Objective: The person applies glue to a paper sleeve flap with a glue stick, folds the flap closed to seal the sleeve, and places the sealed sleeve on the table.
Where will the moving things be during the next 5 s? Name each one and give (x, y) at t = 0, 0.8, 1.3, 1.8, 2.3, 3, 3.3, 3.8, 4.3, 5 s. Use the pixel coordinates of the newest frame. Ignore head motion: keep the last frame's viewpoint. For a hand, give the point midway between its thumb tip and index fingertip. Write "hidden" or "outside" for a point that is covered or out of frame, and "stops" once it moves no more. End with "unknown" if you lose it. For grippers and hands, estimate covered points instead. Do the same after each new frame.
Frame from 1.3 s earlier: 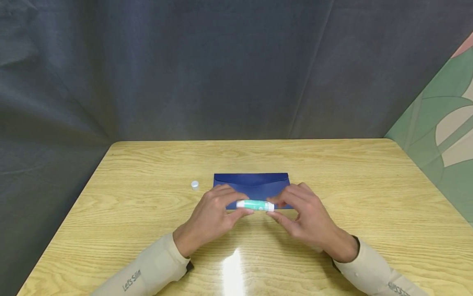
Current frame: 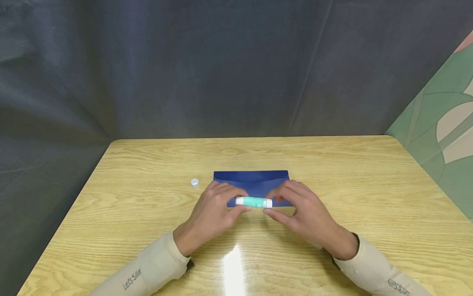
right hand: (272, 209) (272, 206) (273, 207) (273, 207) (274, 206) (276, 205) (276, 207) (279, 208) (282, 210) (269, 207)

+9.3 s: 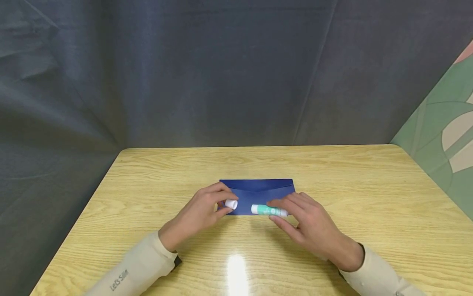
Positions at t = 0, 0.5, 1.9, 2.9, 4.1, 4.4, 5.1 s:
small white glue stick cap: (231, 204) (242, 207) (250, 210) (251, 217) (250, 214) (247, 210) (258, 200)
left hand: (240, 207) (251, 209) (259, 214) (259, 221) (260, 216) (257, 214) (245, 209)
right hand: (274, 214) (273, 214) (275, 214) (272, 219) (271, 217) (273, 215) (283, 206)

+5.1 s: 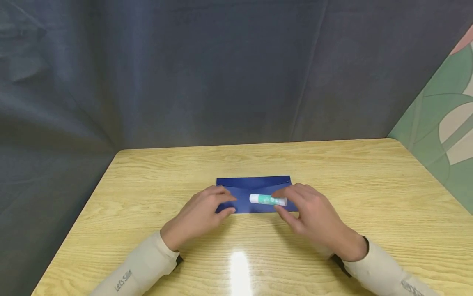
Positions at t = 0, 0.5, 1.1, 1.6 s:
teal and white glue stick: (269, 200) (292, 184) (305, 188) (304, 192)
small white glue stick cap: (254, 198) (280, 182) (298, 181) (299, 183)
left hand: (242, 207) (236, 217) stops
right hand: (280, 203) (303, 187) (317, 192) (316, 202)

